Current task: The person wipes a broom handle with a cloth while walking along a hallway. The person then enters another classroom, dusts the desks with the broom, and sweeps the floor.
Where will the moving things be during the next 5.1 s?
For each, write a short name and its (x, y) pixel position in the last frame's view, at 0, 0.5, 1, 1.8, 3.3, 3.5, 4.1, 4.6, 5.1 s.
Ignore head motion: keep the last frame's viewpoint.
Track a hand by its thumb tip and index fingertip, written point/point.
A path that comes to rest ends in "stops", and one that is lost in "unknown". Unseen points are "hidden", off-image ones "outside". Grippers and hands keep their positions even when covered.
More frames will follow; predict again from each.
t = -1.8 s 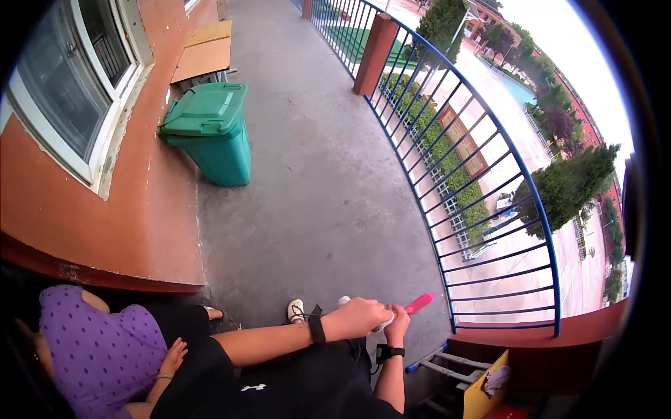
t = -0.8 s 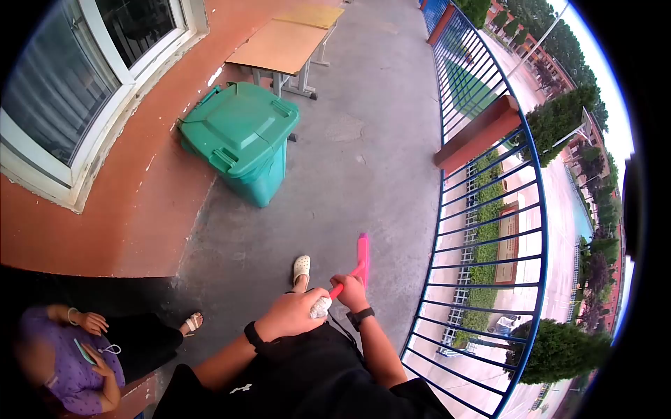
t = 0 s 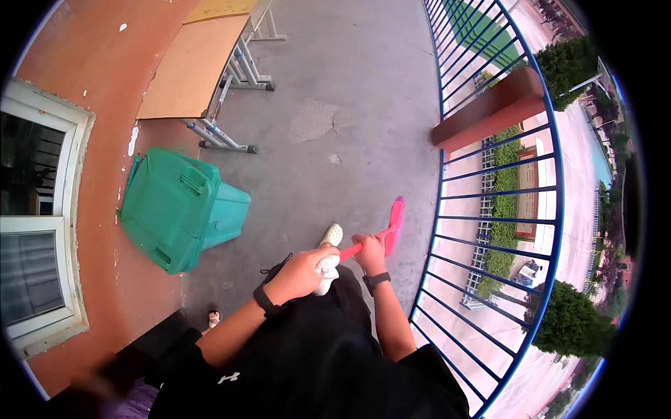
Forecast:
red-handled pink broom: (362, 246) (373, 127) (389, 34) outside outside outside outside outside outside
white cloth: (326, 277) (343, 126) (363, 23) outside outside outside outside outside outside
left hand: (323, 270)/(334, 255) (348, 129)/(344, 120) (372, 22)/(366, 21) outside outside outside outside outside outside
right hand: (356, 245)/(354, 242) (371, 142)/(369, 141) (385, 50)/(383, 50) outside outside outside outside outside outside

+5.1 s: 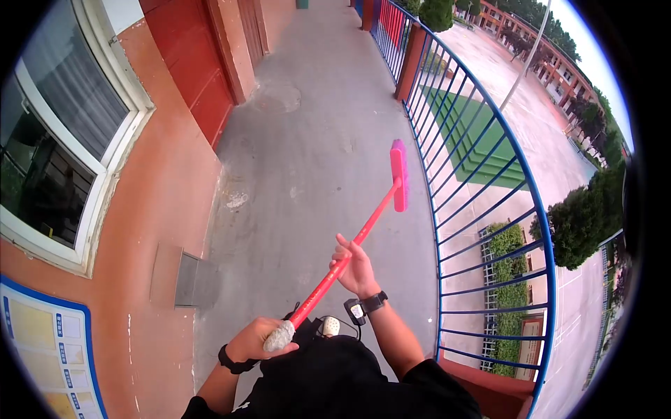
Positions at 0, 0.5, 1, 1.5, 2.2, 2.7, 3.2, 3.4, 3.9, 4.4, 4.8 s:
red-handled pink broom: (356, 243) (295, 81) (329, 37) (322, 20) outside outside outside outside outside outside outside
white cloth: (279, 337) (298, 154) (296, 93) (280, 56) (291, 20) (293, 7) outside outside outside outside outside
left hand: (293, 345)/(281, 343) (289, 155)/(284, 154) (295, 92)/(291, 95) (277, 52)/(275, 53) (293, 18)/(290, 19) (293, 6)/(291, 7) outside outside outside outside outside
right hand: (350, 241)/(342, 241) (293, 88)/(294, 91) (305, 35)/(305, 37) (300, 18)/(301, 19) outside (320, 18)/(323, 20) outside outside outside outside outside

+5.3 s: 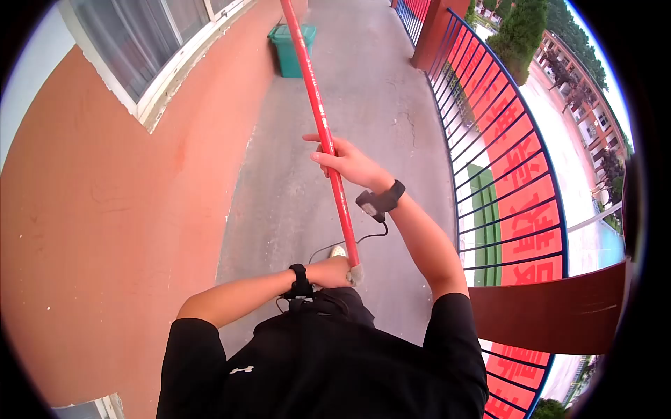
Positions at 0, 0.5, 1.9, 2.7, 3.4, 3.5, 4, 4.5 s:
red-handled pink broom: (325, 136) (369, 15) outside outside outside outside outside outside
white cloth: (355, 275) (322, 87) outside outside outside outside outside outside
left hand: (353, 285)/(354, 282) (324, 87)/(323, 91) outside outside outside outside outside outside
right hand: (314, 154)/(305, 144) (344, 19)/(341, 17) outside outside outside outside outside outside

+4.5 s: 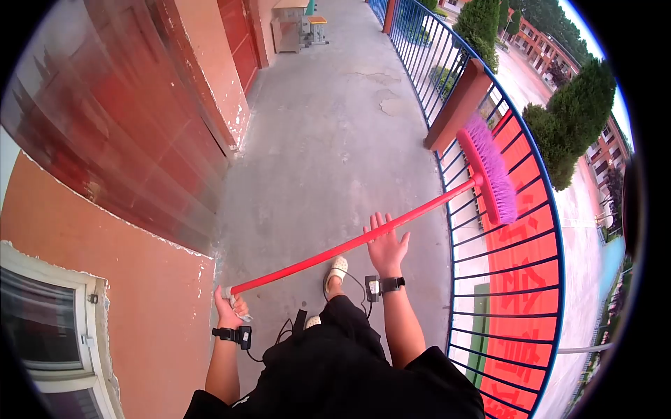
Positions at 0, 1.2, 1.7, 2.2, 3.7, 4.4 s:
red-handled pink broom: (375, 233) (312, 40) (286, 12) (257, 4) (235, 7) (206, 19)
white cloth: (237, 308) (252, 60) (259, 15) (250, 5) (229, 9) (204, 21)
red wooden door: (240, 40) (240, 40) (240, 40) (240, 40) (175, 34) (154, 57)
left hand: (216, 284)/(233, 298) (240, 54)/(249, 58) (256, 12)/(256, 14) (254, 4)/(251, 5) (229, 8)/(228, 10) (204, 19)/(203, 22)
right hand: (411, 228)/(386, 211) (336, 38)/(323, 42) (304, 30)/(301, 40) (278, 11)/(277, 14) outside (169, 13)/(165, 17)

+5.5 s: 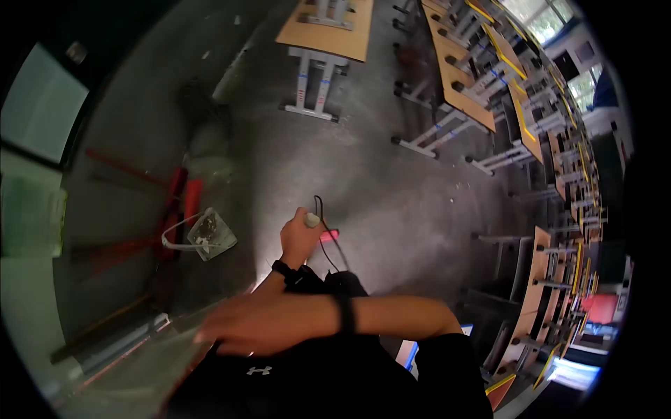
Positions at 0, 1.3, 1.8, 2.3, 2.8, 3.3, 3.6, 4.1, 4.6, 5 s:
red-handled pink broom: (319, 228) (522, 183) (522, 198) (525, 188) (521, 166) (538, 163) (550, 187) (547, 252) (551, 248) (562, 212)
white cloth: (311, 220) (519, 171) (523, 174) (525, 174) (518, 141) (535, 141) (550, 167) (559, 244) (565, 242) (571, 211)
red wooden door: (131, 372) hidden hidden hidden hidden hidden (424, 364) (424, 364) hidden hidden
left hand: (323, 220)/(308, 218) (522, 177)/(519, 174) (525, 178)/(523, 178) (527, 178)/(524, 177) (520, 147)/(518, 146) (538, 146)/(536, 143) (552, 173)/(551, 170) (557, 248)/(558, 246) (565, 244)/(564, 244) (571, 213)/(571, 211)
right hand: (234, 352)/(209, 337) (520, 213)/(519, 212) (535, 217)/(532, 217) (541, 202)/(539, 202) (543, 179)/(541, 180) (541, 173)/(539, 174) (544, 191)/(543, 193) (539, 245)/(539, 254) (540, 245)/(537, 249) (553, 212)/(550, 213)

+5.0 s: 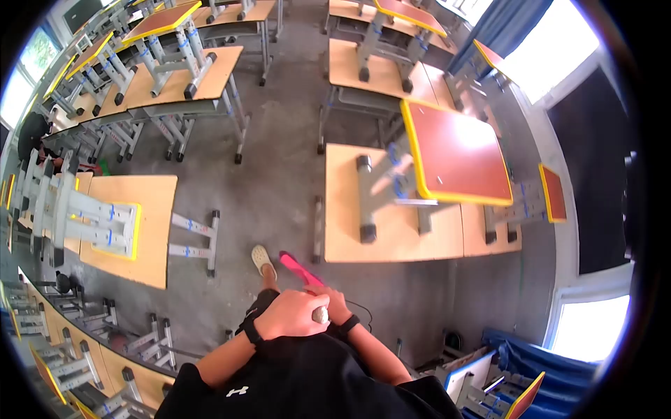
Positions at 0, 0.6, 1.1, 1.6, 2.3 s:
red-handled pink broom: (310, 285) (233, 137) (262, 61) (272, 35) (284, 26)
white cloth: (320, 314) (219, 139) (249, 52) (262, 25) hidden
left hand: (327, 322)/(319, 311) (230, 141)/(221, 132) (256, 54)/(254, 51) (268, 25)/(266, 24) (279, 27)/(277, 28)
right hand: (308, 298)/(307, 289) (229, 156)/(233, 153) (254, 78)/(258, 76) (272, 49)/(269, 49) (276, 32)/(274, 32)

